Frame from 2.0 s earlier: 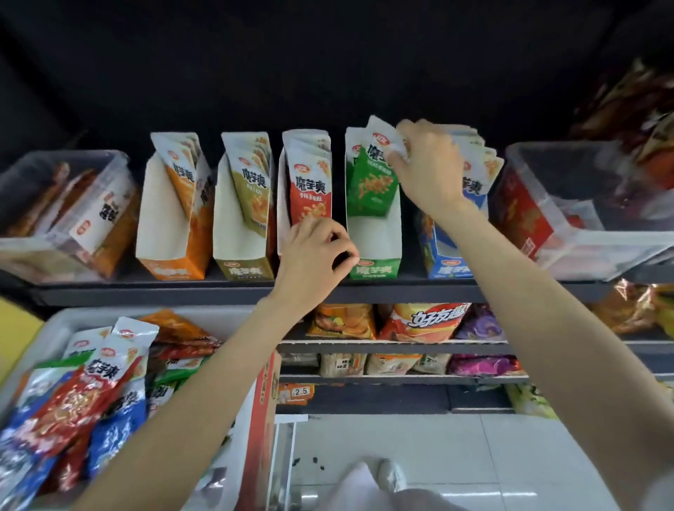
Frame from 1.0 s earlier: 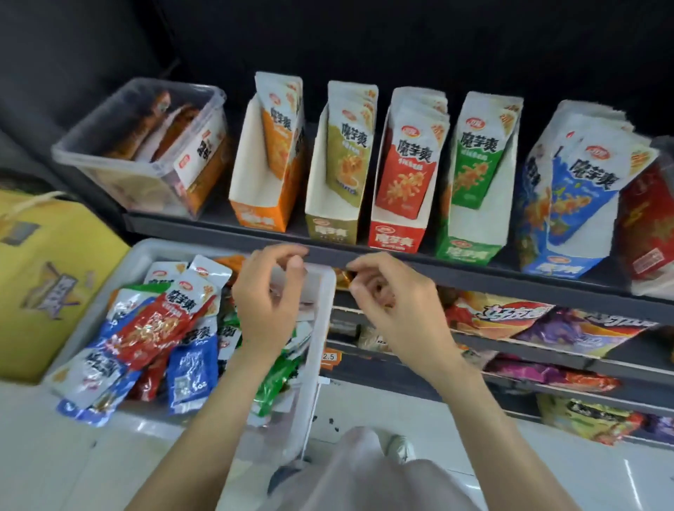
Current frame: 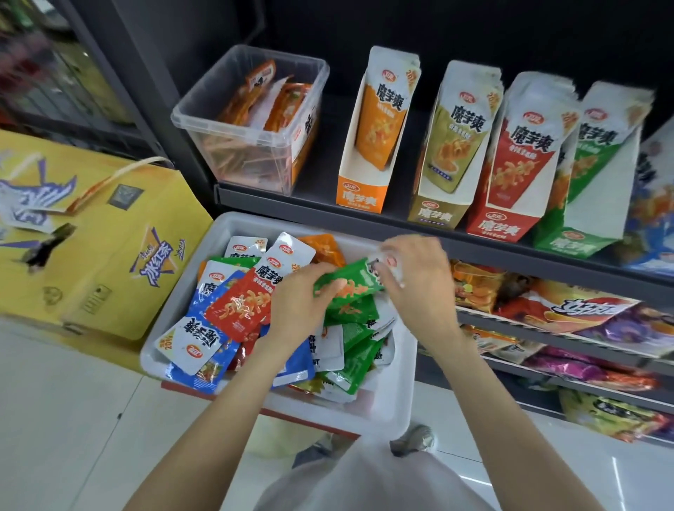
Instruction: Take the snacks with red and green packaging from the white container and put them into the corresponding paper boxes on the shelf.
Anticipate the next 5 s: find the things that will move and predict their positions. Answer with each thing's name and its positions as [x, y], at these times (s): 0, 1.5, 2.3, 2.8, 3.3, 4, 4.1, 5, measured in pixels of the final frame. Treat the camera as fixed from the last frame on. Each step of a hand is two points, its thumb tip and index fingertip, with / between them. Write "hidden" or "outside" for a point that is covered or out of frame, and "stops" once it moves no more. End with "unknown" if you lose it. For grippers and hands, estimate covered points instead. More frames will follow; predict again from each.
green snack packet: [356, 279] [592, 167] [588, 163] [601, 156] stops
red snack packet: [340, 279] [340, 279] [340, 279] [340, 279] [338, 279] [410, 257] [432, 250] [527, 163]
left hand: [342, 280]/[339, 274] [562, 229]/[560, 219] [564, 222]/[568, 215] [385, 260]/[382, 254] [325, 285]/[326, 258] [421, 277]/[418, 271] [434, 272]/[429, 262] [490, 209]/[490, 203]
right hand: [379, 262]/[382, 251] [639, 121]/[644, 114] [643, 125]/[651, 122] [445, 276]/[443, 261] [379, 278]/[367, 279] [452, 228]/[450, 227] [478, 220]/[478, 222] [572, 126]/[587, 125]

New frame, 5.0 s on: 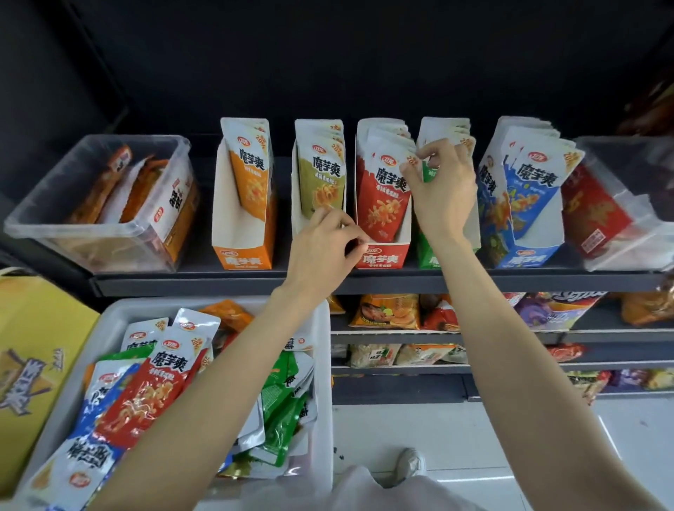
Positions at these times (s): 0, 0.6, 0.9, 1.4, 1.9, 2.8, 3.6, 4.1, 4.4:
green snack packet: [267, 374] [267, 374] [258, 377] [265, 369] [309, 332] [445, 181] stops
green snack packet: hidden hidden hidden hidden hidden hidden [283, 362] [254, 373] [262, 350]
left hand: [364, 245]/[363, 240] [237, 374]/[239, 362] [234, 395]/[235, 378] [236, 353]/[265, 353] [306, 333]/[298, 301] [439, 229]/[440, 206] [275, 355]/[275, 339] [244, 408]/[236, 379] [219, 371]/[227, 381]
right hand: [409, 160]/[423, 156] [279, 359]/[275, 353] [268, 375]/[262, 362] [288, 340]/[297, 347] [346, 329]/[352, 305] [457, 162]/[472, 168] [315, 355]/[307, 337] [285, 362]/[273, 363] [284, 327]/[294, 339]

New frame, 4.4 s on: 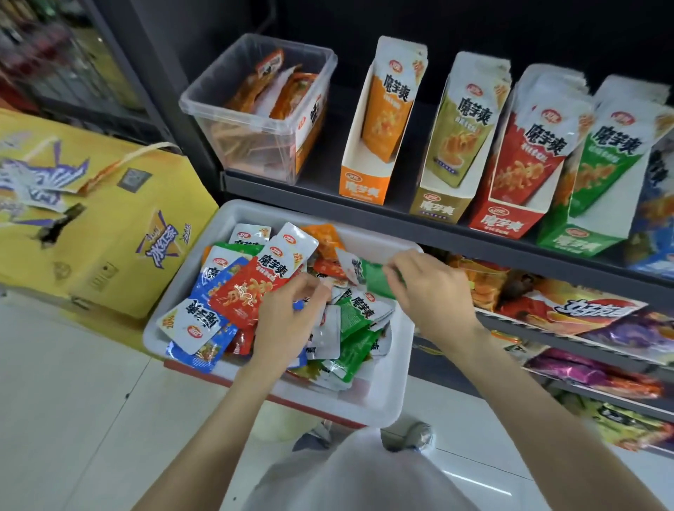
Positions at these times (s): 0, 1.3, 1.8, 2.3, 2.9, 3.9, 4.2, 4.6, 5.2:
green snack packet: [369, 274] [641, 154] [611, 157] [612, 162] [612, 162] [612, 162] [612, 162] hidden hidden
green snack packet: [358, 313] hidden hidden hidden [354, 316] [470, 273] outside [629, 158] [616, 160]
left hand: [329, 279]/[328, 292] [570, 227]/[573, 208] [564, 230]/[568, 222] [515, 212]/[516, 205] [357, 338]/[342, 309] [465, 268]/[462, 262] [605, 227]/[605, 203] [558, 224]/[568, 221] [566, 218]/[575, 205]
right hand: [394, 259]/[400, 273] outside/[673, 147] [642, 141]/[672, 135] [588, 224]/[612, 208] [384, 310]/[364, 310] [503, 248]/[490, 235] outside outside outside

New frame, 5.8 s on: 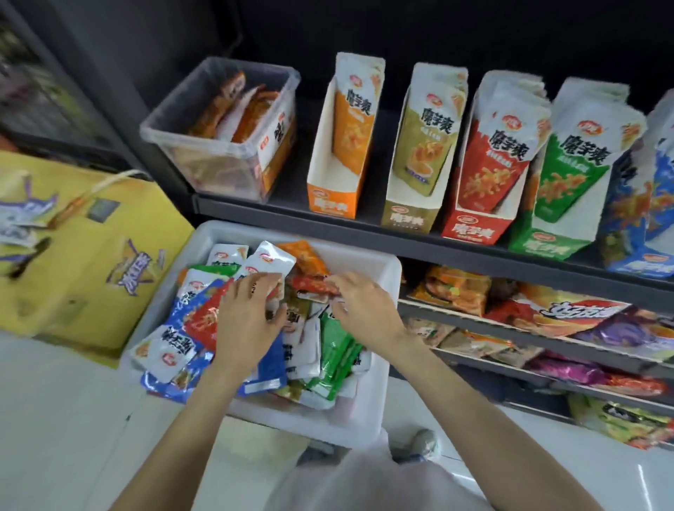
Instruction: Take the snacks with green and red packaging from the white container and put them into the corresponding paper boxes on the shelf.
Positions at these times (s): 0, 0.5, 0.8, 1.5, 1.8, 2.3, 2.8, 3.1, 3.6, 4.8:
red snack packet: [314, 284] [327, 269] [334, 244] [506, 225] [549, 146] [494, 162] stops
green snack packet: [337, 337] [337, 337] [337, 337] [337, 337] [337, 337] [337, 337] [337, 337] [337, 333] [348, 300] [619, 163]
left hand: [279, 307]/[276, 281] [302, 298]/[290, 250] [319, 265]/[319, 255] [460, 237]/[455, 213] [464, 209]/[464, 191] [457, 216]/[461, 204] [319, 284]/[315, 264] [317, 350]/[312, 323] [333, 304]/[337, 305] [537, 231]/[538, 214]
right hand: [335, 295]/[325, 275] [341, 268]/[335, 259] [388, 232]/[361, 246] [559, 205]/[559, 196] [623, 115]/[624, 127] [535, 137]/[576, 119] [360, 302]/[353, 289] [355, 317]/[324, 308] [374, 257]/[386, 239] [663, 151]/[666, 153]

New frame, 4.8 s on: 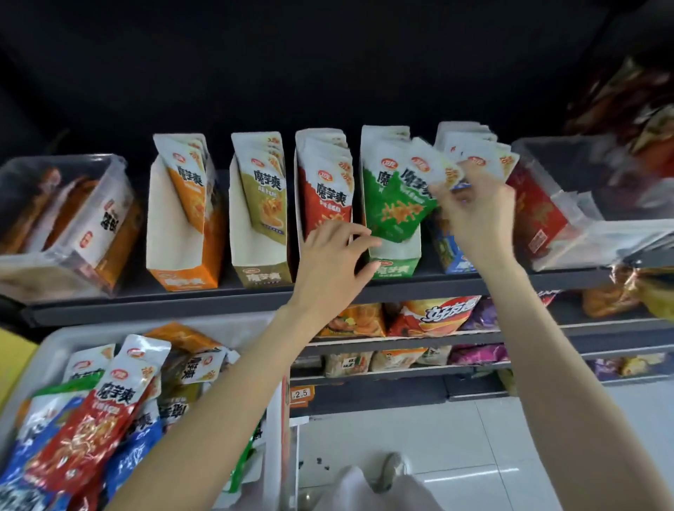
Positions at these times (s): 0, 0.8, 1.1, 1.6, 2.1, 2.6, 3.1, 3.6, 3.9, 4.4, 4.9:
green snack packet: [412, 192] [392, 201] [392, 201] [392, 201] [392, 201] [392, 201] hidden hidden hidden hidden hidden
green snack packet: [234, 441] [234, 441] [234, 441] [228, 420] [226, 407] [457, 194] [397, 202] [389, 201] stops
red snack packet: [93, 424] [93, 424] [93, 424] [93, 424] [93, 424] [93, 424] [93, 424] [93, 424] [93, 424] [118, 408] [162, 372]
left hand: [374, 260]/[373, 244] [247, 310]/[251, 291] [184, 421]/[179, 397] [230, 415]/[223, 401] [219, 379]/[218, 367] [345, 270]/[348, 249] [377, 261]/[378, 245] [303, 282]/[312, 272] [186, 373]/[181, 351] [128, 412]/[101, 378] [150, 404]/[139, 395]
right hand: [434, 178]/[441, 178] [316, 313]/[309, 302] [230, 392]/[218, 367] [234, 376]/[216, 369] [234, 357]/[235, 343] [514, 173]/[519, 183] [418, 177]/[427, 173] [396, 240]/[405, 227] [233, 368]/[222, 360] [139, 386]/[156, 352] [203, 324]/[211, 320]

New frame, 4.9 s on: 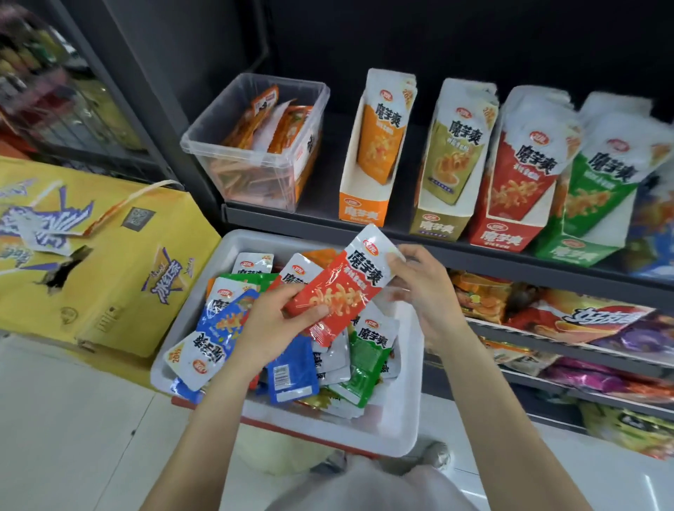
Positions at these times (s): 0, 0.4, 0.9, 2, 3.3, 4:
red snack packet: [345, 284] [557, 224] [538, 174] [528, 167] [528, 167] hidden
red snack packet: [292, 276] [292, 276] [292, 276] [291, 298] [568, 173] [536, 182]
left hand: [330, 307]/[324, 297] [449, 255]/[450, 238] [491, 221]/[489, 212] [306, 319]/[278, 283] [491, 220]/[495, 204] [482, 230]/[491, 212]
right hand: [385, 253]/[387, 253] [606, 218]/[608, 215] [566, 147]/[586, 135] [340, 297]/[306, 266] [620, 150]/[627, 145] [550, 177]/[583, 167]

